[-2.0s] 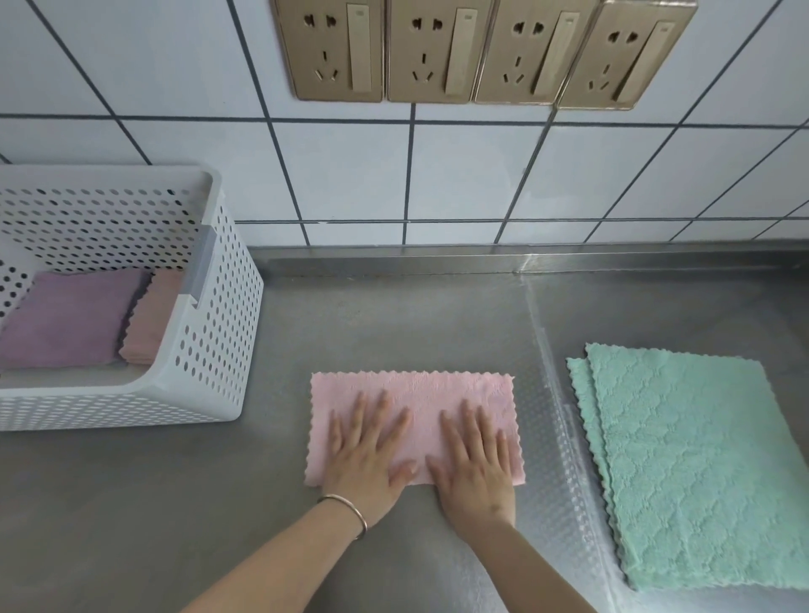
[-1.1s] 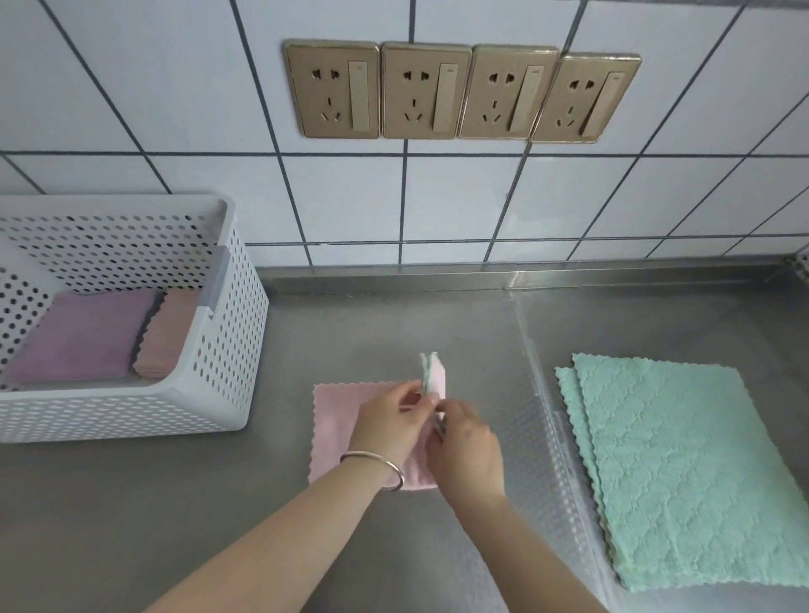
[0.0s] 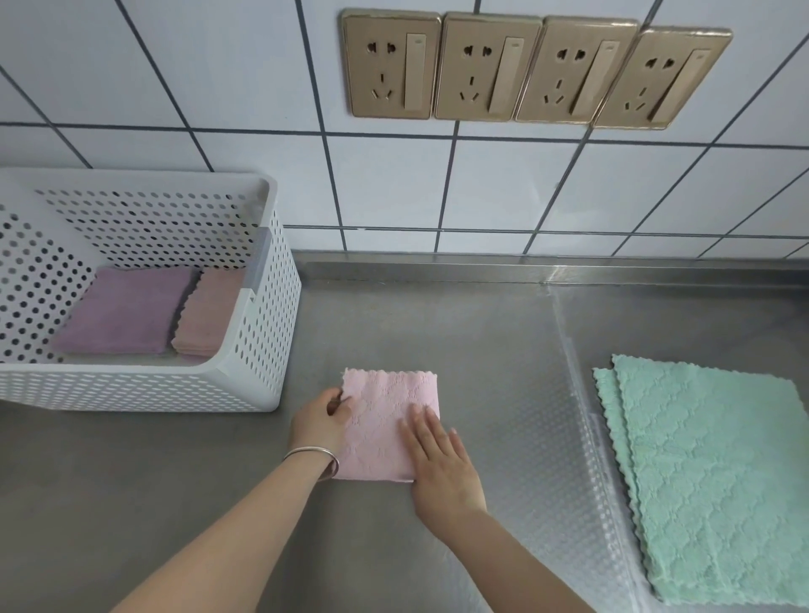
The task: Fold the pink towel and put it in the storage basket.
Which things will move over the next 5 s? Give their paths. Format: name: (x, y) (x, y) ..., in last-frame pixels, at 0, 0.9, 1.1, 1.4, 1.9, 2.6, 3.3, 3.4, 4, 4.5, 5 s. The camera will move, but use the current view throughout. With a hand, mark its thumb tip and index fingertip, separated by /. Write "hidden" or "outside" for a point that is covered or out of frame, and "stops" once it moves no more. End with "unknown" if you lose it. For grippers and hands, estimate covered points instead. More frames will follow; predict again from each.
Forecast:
pink and green towel: (386, 425) (392, 424) (392, 426) (390, 436) (397, 458) (113, 324) (108, 287) (117, 301) (125, 305) (143, 314) (120, 298)
left hand: (350, 399)/(342, 391) (397, 436)/(390, 391) (364, 410)/(357, 382) (351, 436)/(346, 422) (357, 422)/(364, 445) outside/(15, 309) (37, 263)/(59, 256) (47, 268)/(65, 254) (80, 257)/(96, 237) (121, 334)/(131, 273) (86, 207)/(106, 219)
right hand: (422, 505)/(406, 429) (401, 425)/(416, 398) (426, 422)/(433, 378) (430, 437)/(442, 420) (434, 437)/(429, 449) (185, 294)/(172, 300) (157, 288)/(159, 285) (164, 299)/(169, 298) (148, 291)/(172, 276) (157, 329)/(166, 277) (108, 216)/(119, 219)

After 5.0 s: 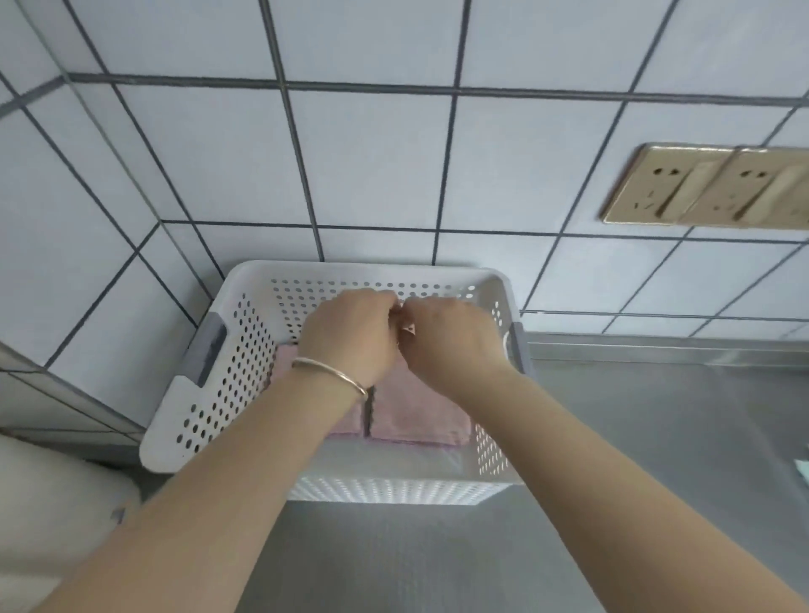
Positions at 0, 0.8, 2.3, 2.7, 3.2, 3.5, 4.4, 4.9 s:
pink and green towel: outside outside outside (800, 392) (650, 539) (650, 551) (648, 593) (637, 588)
left hand: (395, 308)/(395, 316) outside outside (758, 319)/(778, 297) outside outside (575, 537)/(580, 555) (554, 523)/(548, 534)
right hand: (408, 316)/(403, 316) outside outside outside outside outside (780, 570)/(794, 590) (756, 549)/(761, 564)

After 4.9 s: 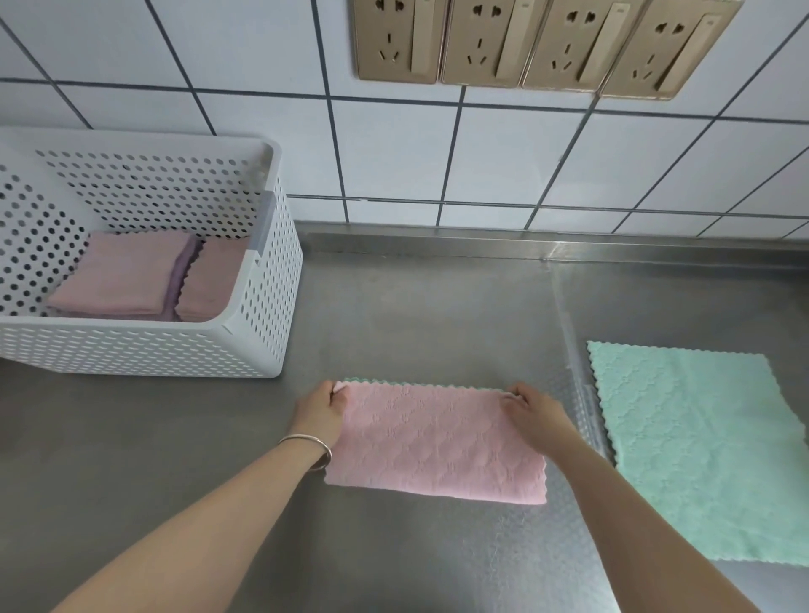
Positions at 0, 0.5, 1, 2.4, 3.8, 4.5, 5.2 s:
pink and green towel: (436, 442) (436, 441) (437, 438) (435, 440) (383, 433) (369, 434) (374, 435)
left hand: (341, 387)/(341, 397) (343, 382)/(338, 393) (342, 382)/(339, 398) (455, 447)/(449, 400) (345, 400)/(340, 393) (327, 419)/(336, 400) (335, 438)/(345, 394)
right hand: (508, 400)/(508, 410) (518, 395)/(519, 396) (532, 399)/(540, 396) (526, 460)/(521, 445) (417, 502)/(399, 441) (405, 488)/(385, 437) (387, 469)/(400, 431)

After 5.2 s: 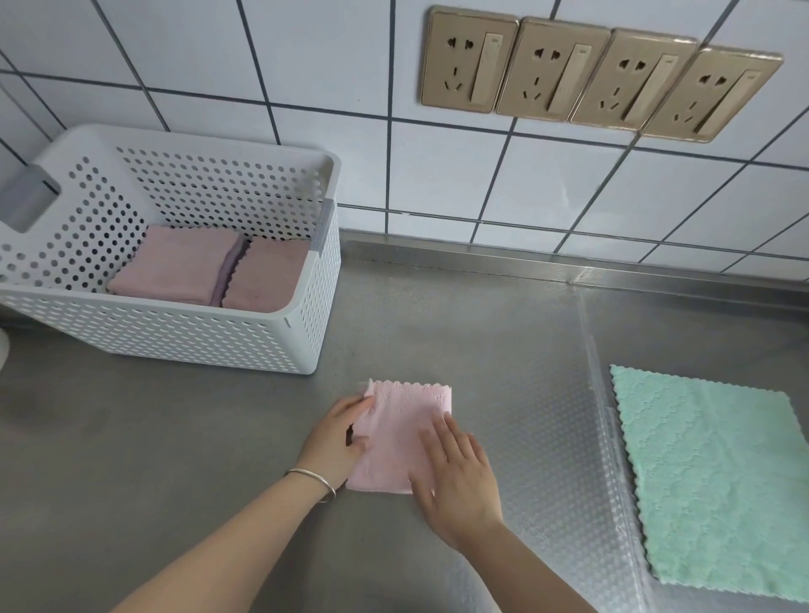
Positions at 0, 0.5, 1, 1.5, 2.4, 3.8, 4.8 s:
pink and green towel: (401, 436) (404, 438) (407, 438) (407, 471) (146, 172) (277, 279) (266, 263)
left hand: (363, 437)/(375, 395) (377, 437)/(372, 387) (404, 439)/(396, 383) (379, 465)/(377, 475) (77, 118)/(110, 159) (247, 252)/(240, 255) (562, 464)/(565, 458)
right hand: (414, 470)/(425, 435) (422, 431)/(437, 397) (418, 439)/(435, 406) (437, 466)/(443, 486) (242, 178)/(230, 205) (320, 261)/(333, 248) (575, 469)/(571, 459)

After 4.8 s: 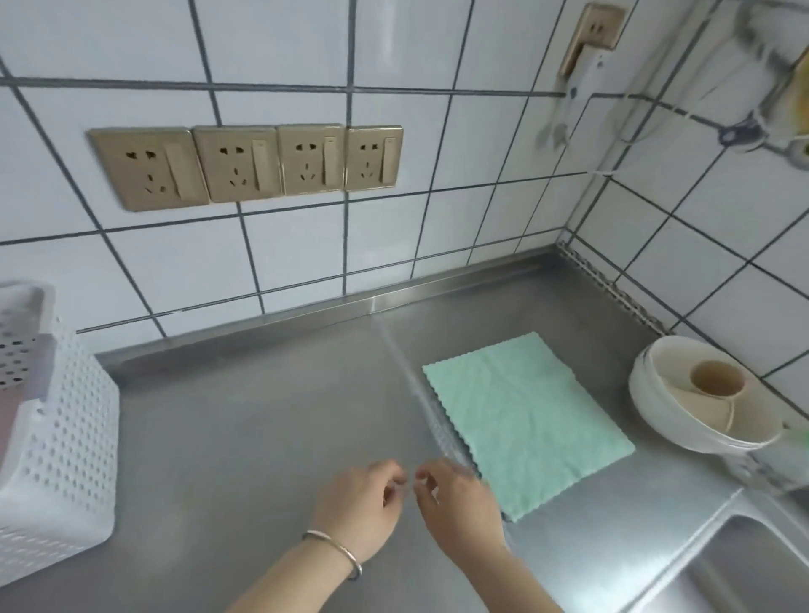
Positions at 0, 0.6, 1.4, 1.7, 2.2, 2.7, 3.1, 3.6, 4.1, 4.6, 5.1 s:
pink and green towel: (525, 420) (537, 414) (385, 434) (276, 341) (295, 451) (313, 502) (322, 548) (319, 523) (318, 519) (319, 517) (313, 514)
left hand: (403, 476)/(406, 469) (482, 494)/(488, 468) (267, 409)/(278, 406) (88, 304)/(104, 281) (183, 567)/(222, 528) outside/(239, 596) outside (200, 533)/(219, 531) (195, 510)/(202, 508) (198, 501)/(205, 525) (219, 541)/(201, 509)
right hand: (416, 473)/(414, 466) (535, 507)/(523, 511) (483, 407)/(474, 394) (407, 283)/(395, 275) (416, 448)/(403, 446) (417, 494)/(420, 505) (425, 534)/(433, 541) (394, 450)/(395, 460) (379, 431)/(386, 440) (380, 427)/(393, 443) (374, 473)/(376, 445)

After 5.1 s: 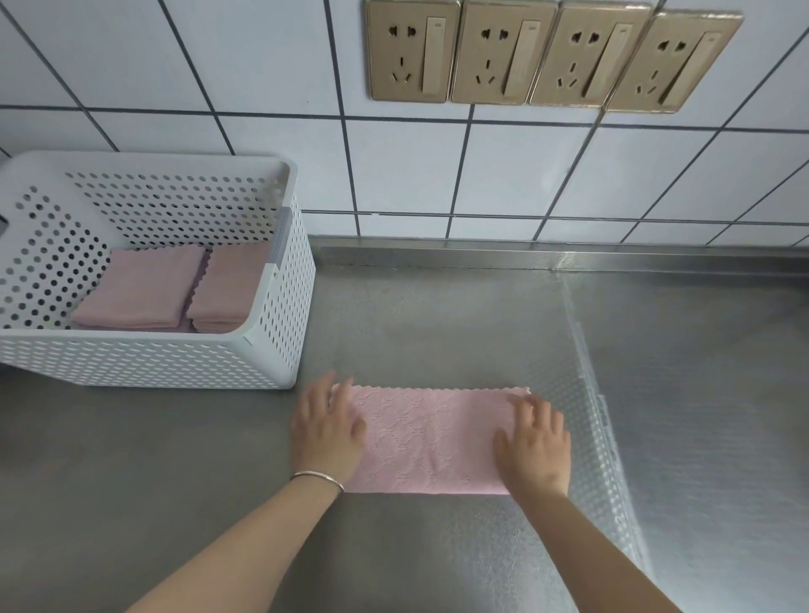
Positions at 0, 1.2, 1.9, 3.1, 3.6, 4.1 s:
pink and green towel: (432, 440) (433, 442) (399, 440) (372, 439) (383, 441) (379, 440)
left hand: (357, 426)/(349, 394) (462, 461)/(458, 405) (418, 394)/(405, 418) (335, 410)/(330, 414) (369, 457)/(368, 407) (326, 434)/(314, 420)
right hand: (506, 436)/(516, 409) (526, 440)/(534, 454) (431, 467)/(426, 442) (414, 511)/(395, 432) (399, 454)/(409, 418) (431, 422)/(442, 394)

